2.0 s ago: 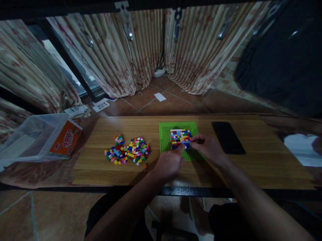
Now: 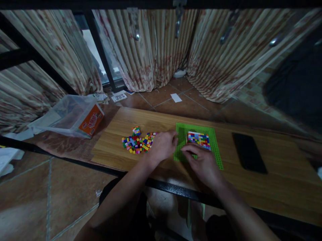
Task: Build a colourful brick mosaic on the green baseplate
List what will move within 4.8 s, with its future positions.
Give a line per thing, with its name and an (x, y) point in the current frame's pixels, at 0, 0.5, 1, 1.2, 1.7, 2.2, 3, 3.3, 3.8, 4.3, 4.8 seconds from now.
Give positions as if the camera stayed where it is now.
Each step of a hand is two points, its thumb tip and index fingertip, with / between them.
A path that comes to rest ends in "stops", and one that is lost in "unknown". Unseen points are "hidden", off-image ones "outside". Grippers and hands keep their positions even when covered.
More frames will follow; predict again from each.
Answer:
handful of colourful bricks: (136, 131) (136, 131) (136, 131) (136, 131) (136, 131) (136, 131) (136, 131) hidden hidden hidden (185, 147)
left hand: (176, 139)/(179, 138) (195, 156)/(200, 154) (196, 159)/(199, 152) (196, 159)/(199, 151) (197, 160)/(198, 152) (198, 160)/(198, 153) (156, 130)/(157, 129) (139, 128)/(136, 128) (146, 136)/(148, 132) (153, 136)/(155, 130) (188, 145)/(193, 137)
right hand: (185, 152)/(180, 154) (202, 149)/(196, 145) (205, 148)/(199, 142) (205, 147)/(203, 143) (203, 147)/(202, 144) (203, 147)/(202, 144) (205, 148)/(203, 146) (203, 146)/(201, 146) (203, 146)/(201, 146) (204, 143)/(201, 143) (190, 148)/(185, 141)

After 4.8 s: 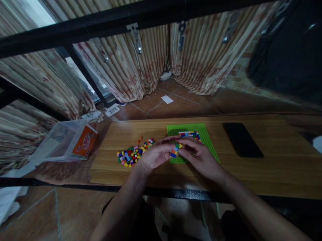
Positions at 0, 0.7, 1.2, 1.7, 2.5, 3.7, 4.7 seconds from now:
small yellow brick: (180, 146) (181, 142) (189, 139) (196, 138) (189, 145) (191, 146) hidden
left hand: (176, 148)/(182, 139) (183, 145)/(184, 149) (183, 145)/(183, 148) (182, 146)/(179, 151) (184, 148)/(182, 152) stops
right hand: (179, 151)/(174, 144) (183, 146)/(179, 143) (188, 142)/(186, 140) (196, 140)/(194, 136) (192, 147)/(188, 146) (193, 145)/(192, 146) (189, 150)/(186, 148)

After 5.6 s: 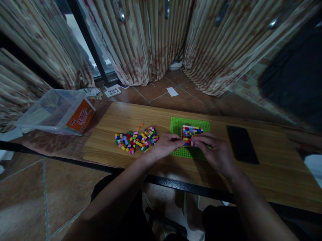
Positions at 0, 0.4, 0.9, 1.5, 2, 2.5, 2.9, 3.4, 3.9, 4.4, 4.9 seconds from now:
left hand: (187, 142)/(185, 146) (186, 142)/(185, 146) (186, 142)/(184, 146) (185, 142)/(184, 144) (190, 142)/(188, 146) (190, 142)/(188, 145) (190, 142)/(187, 148) (182, 136)/(185, 140) (186, 146)/(192, 144) (187, 148)/(193, 145) (186, 142)/(190, 146)

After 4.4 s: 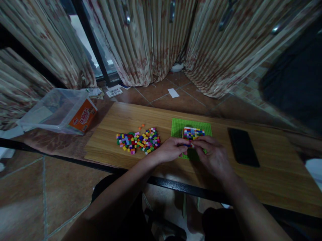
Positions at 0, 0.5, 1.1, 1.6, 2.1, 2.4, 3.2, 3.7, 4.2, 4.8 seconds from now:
small green brick: hidden hidden (186, 143) (192, 141) (189, 142) (189, 141) hidden hidden hidden hidden
small light blue brick: hidden hidden hidden hidden hidden hidden hidden (179, 139) (189, 141) (194, 141)
small orange-yellow brick: hidden hidden hidden hidden hidden hidden hidden (179, 143) (187, 145) (177, 142)
left hand: (188, 149)/(194, 146) (187, 144)/(191, 148) (188, 147)/(192, 140) (188, 146)/(192, 142) (183, 144)/(185, 146) (183, 145)/(187, 146) (183, 145)/(187, 146) (182, 145)/(189, 136) (189, 146)/(192, 132) (177, 144)/(182, 140)
right hand: (196, 146)/(190, 144) (197, 147)/(188, 145) (191, 145)/(188, 142) (195, 143)/(192, 142) (192, 144)/(188, 143) (192, 143)/(189, 142) (192, 146)/(188, 143) (193, 144)/(188, 140) (192, 143)/(188, 143) (196, 141)/(197, 143)

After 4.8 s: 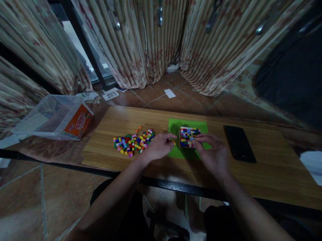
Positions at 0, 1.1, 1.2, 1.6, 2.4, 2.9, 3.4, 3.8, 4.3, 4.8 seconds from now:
small light blue brick: (190, 141) (182, 142) (182, 141) hidden hidden hidden hidden hidden hidden hidden
small orange-yellow brick: (174, 143) hidden hidden hidden hidden (178, 143) (185, 142) (186, 144) (189, 144) (185, 144)
left hand: (174, 145)/(179, 140) (178, 153)/(181, 150) (177, 154)/(180, 149) (177, 157)/(180, 146) (180, 154)/(181, 148) (175, 146)/(181, 135) (185, 144)/(188, 142) (185, 146)/(187, 147) (174, 146)/(179, 146) (176, 149)/(182, 146)
right hand: (192, 141)/(193, 142) (187, 147)/(184, 144) (189, 147)/(183, 143) (189, 150)/(184, 143) (186, 151)/(182, 144) (192, 145)/(187, 139) (188, 145)/(184, 144) (188, 146)/(184, 147) (193, 146)/(188, 145) (187, 144)/(186, 145)

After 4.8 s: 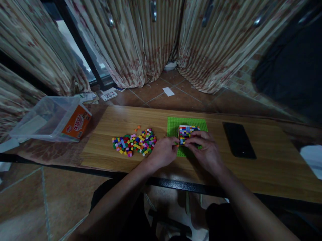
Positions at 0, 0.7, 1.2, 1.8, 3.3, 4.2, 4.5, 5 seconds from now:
small red brick: hidden hidden (178, 144) (182, 143) (186, 142) (188, 142) (188, 141) hidden
left hand: (176, 147)/(181, 144) (177, 148)/(181, 145) (177, 148)/(181, 147) (179, 146)/(186, 135) (174, 148)/(178, 141) stops
right hand: (187, 142)/(185, 143) (186, 143)/(185, 144) (186, 144)/(184, 145) (185, 145)/(182, 143) (187, 144)/(187, 145) (190, 143)/(189, 143) (193, 147)/(188, 144) (192, 148)/(186, 144)

